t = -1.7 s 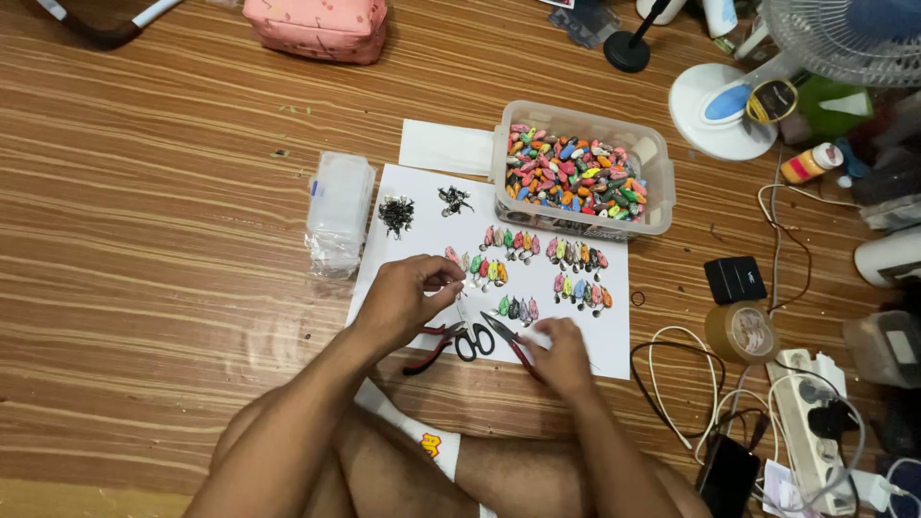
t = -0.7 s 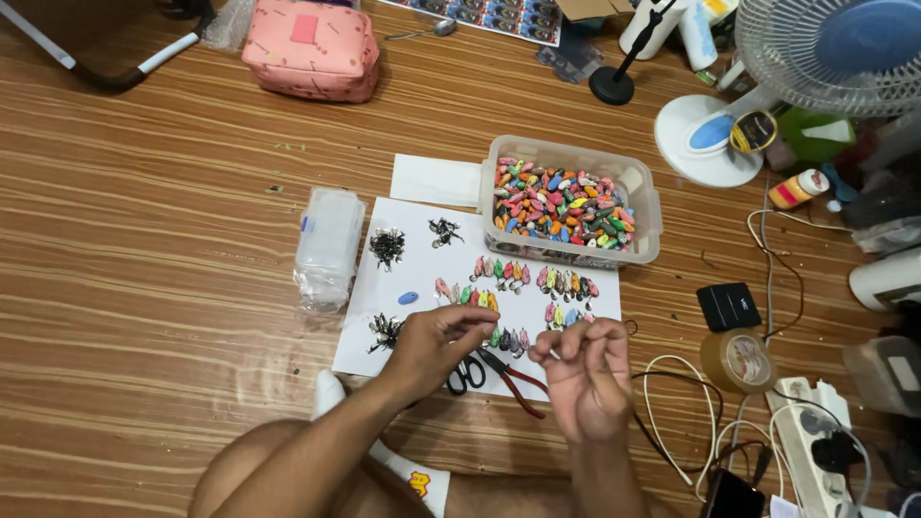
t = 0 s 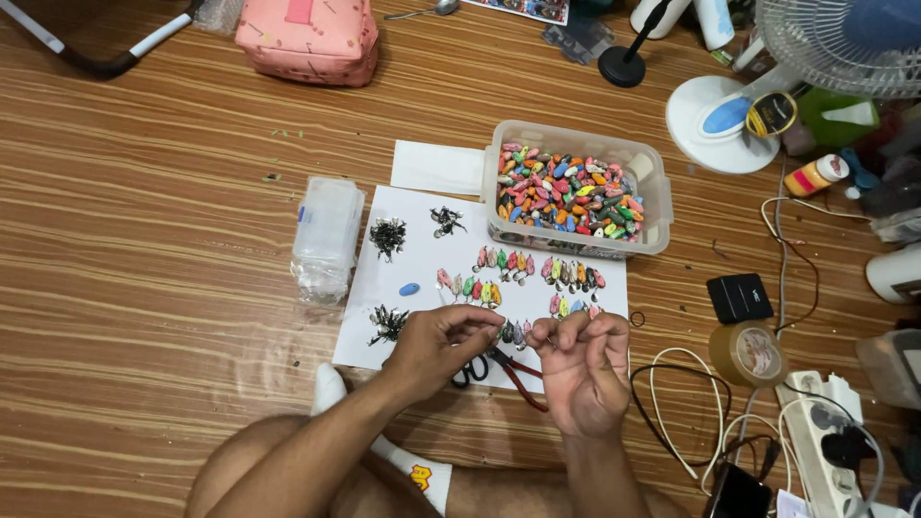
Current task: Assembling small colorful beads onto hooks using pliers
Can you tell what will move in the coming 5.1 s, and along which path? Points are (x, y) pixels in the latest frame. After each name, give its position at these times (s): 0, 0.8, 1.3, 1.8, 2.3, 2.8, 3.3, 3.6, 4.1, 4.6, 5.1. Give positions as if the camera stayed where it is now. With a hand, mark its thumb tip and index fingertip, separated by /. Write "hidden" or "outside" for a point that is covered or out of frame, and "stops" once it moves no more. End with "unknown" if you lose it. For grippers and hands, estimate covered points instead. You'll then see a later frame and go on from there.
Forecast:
blue oval lure bead: (409, 289) (409, 289) (409, 289) (409, 289) (434, 277) (453, 267) (517, 306) (538, 290) (554, 290) (552, 291) (526, 300)
thin metal wire: (520, 334) (500, 327) (492, 336) (493, 323) (534, 312) (551, 291) hidden hidden hidden hidden hidden
left hand: (491, 338)/(500, 325) (491, 338)/(488, 315) (485, 333)/(490, 340) (493, 332)/(496, 323) (439, 273)/(440, 266) (468, 274)/(464, 265) (508, 317)/(507, 294) (457, 274)/(470, 259) (439, 283)/(436, 273) (455, 288)/(445, 282) (513, 314)/(522, 289)
right hand: (597, 336)/(593, 331) (506, 332)/(501, 318) (500, 339)/(498, 333) (504, 332)/(496, 319) (553, 321)/(560, 314) (561, 306)/(561, 298) (518, 330)/(525, 301) (539, 310)/(546, 292) (555, 309)/(562, 291) (552, 312)/(561, 292) (526, 319)/(534, 298)

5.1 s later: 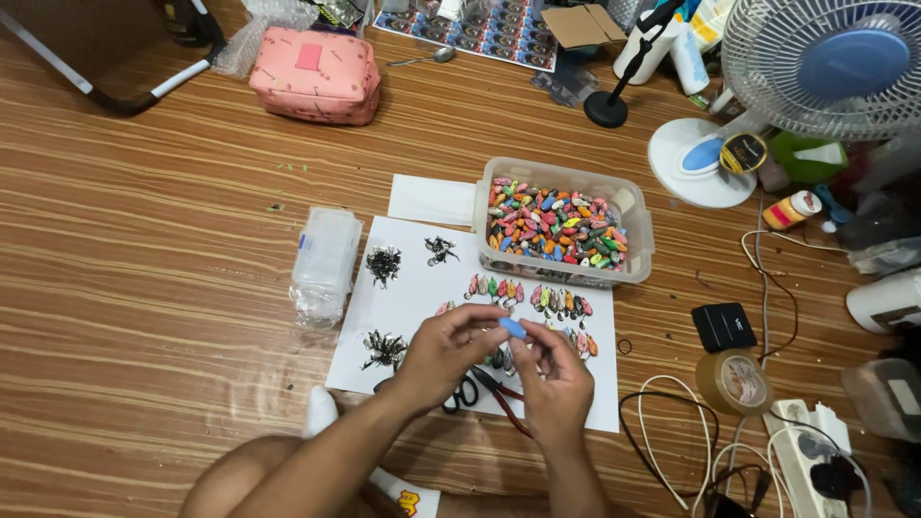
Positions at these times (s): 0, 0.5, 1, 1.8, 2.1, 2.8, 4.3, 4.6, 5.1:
blue oval lure bead: (512, 328) (494, 316) (485, 310) (502, 332) (502, 333) (503, 338) (484, 331) (485, 333) (484, 318)
thin metal wire: hidden (512, 335) (502, 338) (508, 352) (507, 353) (509, 357) hidden hidden (501, 338)
left hand: (500, 342)/(509, 318) (482, 317)/(500, 292) (471, 306)/(492, 282) (489, 331)/(510, 316) (487, 333)/(508, 318) (492, 335)/(514, 323) (497, 349)/(482, 320) (499, 351)/(480, 325) (473, 323)/(486, 296)
right hand: (514, 347)/(522, 327) (515, 358)/(521, 337) (506, 368)/(513, 354) (506, 369)/(512, 357) (506, 370)/(511, 360) (507, 371)/(512, 361) (487, 372)/(491, 356) (485, 371)/(491, 358) (505, 364)/(510, 350)

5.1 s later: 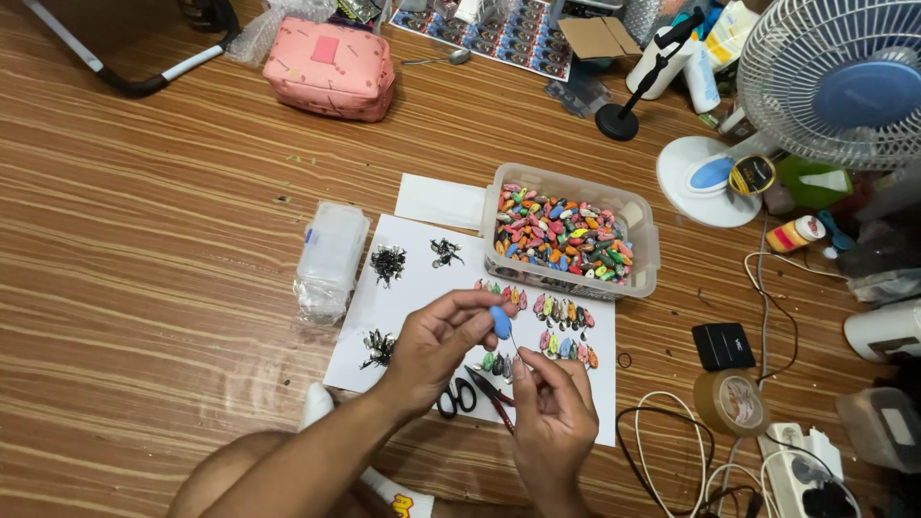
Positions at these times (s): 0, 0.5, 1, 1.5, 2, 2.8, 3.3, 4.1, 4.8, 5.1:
blue oval lure bead: (499, 322) (514, 343) (520, 352) (520, 353) (519, 353) (523, 355) (511, 363) (498, 351) (527, 343) (527, 344)
thin metal wire: (512, 344) (516, 363) hidden hidden hidden hidden hidden (505, 335) (530, 326) hidden
left hand: (487, 327)/(501, 301) (501, 341)/(520, 326) (508, 352)/(527, 337) (508, 353)/(524, 338) (507, 352)/(524, 340) (510, 353)/(529, 338) (505, 361)/(510, 354) (516, 364)/(492, 338) (524, 380)/(503, 323) (514, 357)/(524, 325)
right hand: (516, 370)/(520, 356) (513, 378)/(521, 364) (518, 382)/(522, 373) (519, 384)/(526, 372) (518, 383)/(525, 371) (525, 385)/(528, 369) (518, 386)/(516, 370) (492, 380)/(494, 363) (519, 378)/(522, 359) (516, 369)/(523, 359)

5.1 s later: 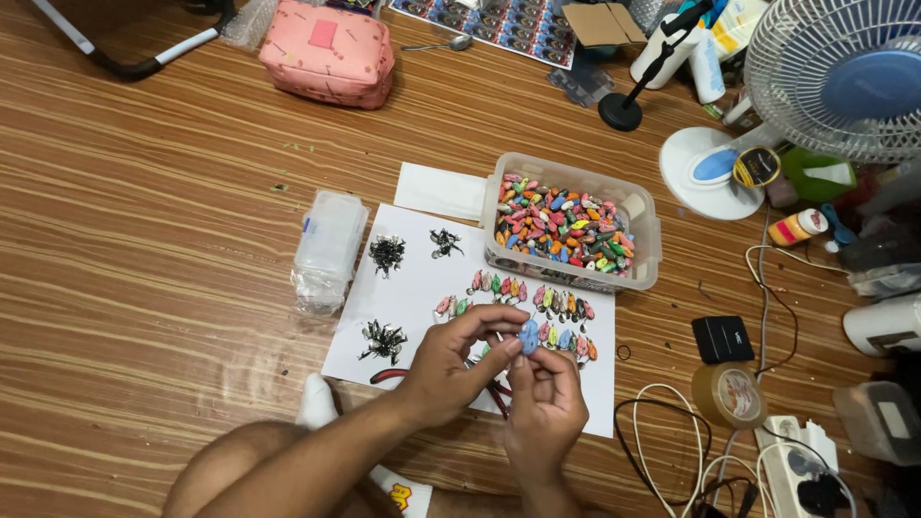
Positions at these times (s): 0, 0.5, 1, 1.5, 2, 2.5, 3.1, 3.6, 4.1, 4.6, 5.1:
blue oval lure bead: (528, 337) (531, 341) (530, 338) (530, 338) (532, 341) (526, 349) (525, 362) (525, 363) (512, 346) (503, 330) (518, 352)
left hand: (515, 351)/(525, 318) (514, 355)/(530, 322) (513, 353)/(529, 319) (514, 351)/(531, 314) (514, 352)/(529, 314) (526, 380)/(527, 336) (510, 376)/(530, 359) (513, 383)/(531, 351) (507, 362)/(522, 333) (496, 338)/(512, 314) (504, 352)/(526, 337)
right hand: (516, 362)/(524, 352) (518, 364)/(523, 354) (516, 368)/(523, 357) (515, 367)/(518, 356) (516, 368)/(519, 357) (518, 366)/(521, 364) (511, 366)/(522, 363) (514, 368)/(525, 357) (508, 373)/(516, 370) (510, 379)/(517, 356) (517, 383)/(525, 370)

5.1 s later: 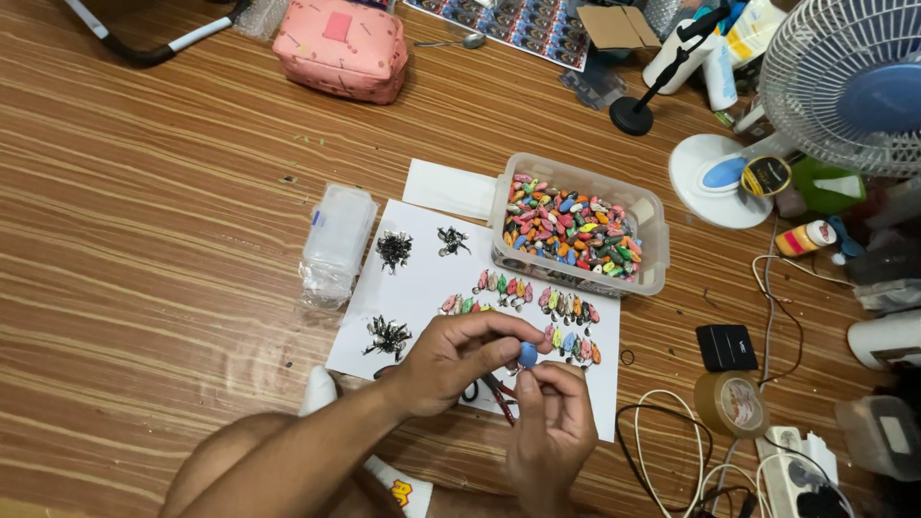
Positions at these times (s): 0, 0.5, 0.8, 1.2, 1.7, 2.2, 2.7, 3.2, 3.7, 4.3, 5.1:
blue oval lure bead: (527, 354) (532, 366) (536, 371) (537, 370) (537, 371) (535, 371) (537, 373) (524, 373) (512, 336) (514, 358) (505, 336)
left hand: (513, 353)/(536, 338) (516, 363)/(539, 355) (521, 371)/(544, 361) (520, 374)/(541, 361) (521, 373)/(542, 363) (521, 369)/(542, 360) (523, 375)/(540, 365) (522, 375)/(520, 365) (506, 338)/(513, 319) (528, 380)/(511, 351) (518, 358)/(504, 323)
right hand: (525, 384)/(533, 372) (529, 388)/(535, 376) (531, 389)/(538, 379) (531, 388)/(538, 378) (532, 389)/(537, 376) (531, 387)/(539, 377) (533, 390)/(541, 363) (521, 388)/(519, 369) (508, 381)/(506, 358) (497, 385)/(501, 376) (490, 384)/(491, 368)

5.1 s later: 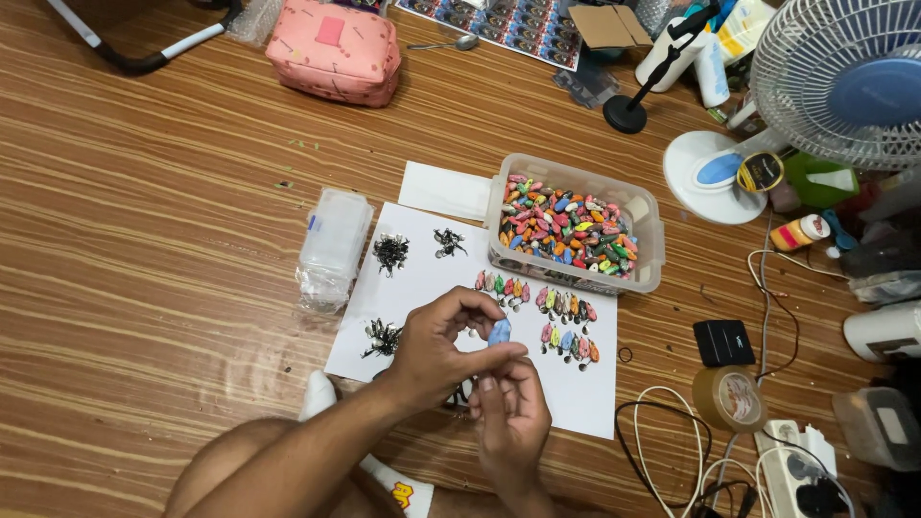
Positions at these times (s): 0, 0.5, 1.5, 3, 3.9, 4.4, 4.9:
blue oval lure bead: (499, 334) (517, 346) (519, 350) (507, 359) (510, 346) (507, 358) (500, 360)
left hand: (513, 356)/(498, 321) (515, 362)/(525, 345) (498, 358)/(524, 324) (510, 367)/(519, 341) (520, 362)/(524, 342) (513, 376)/(518, 361) (513, 378)/(517, 366)
right hand: (486, 382)/(487, 366) (528, 372)/(534, 351) (521, 372)/(540, 360) (527, 373)/(538, 324) (532, 362)/(532, 352) (530, 372)/(529, 361) (532, 377)/(537, 370)

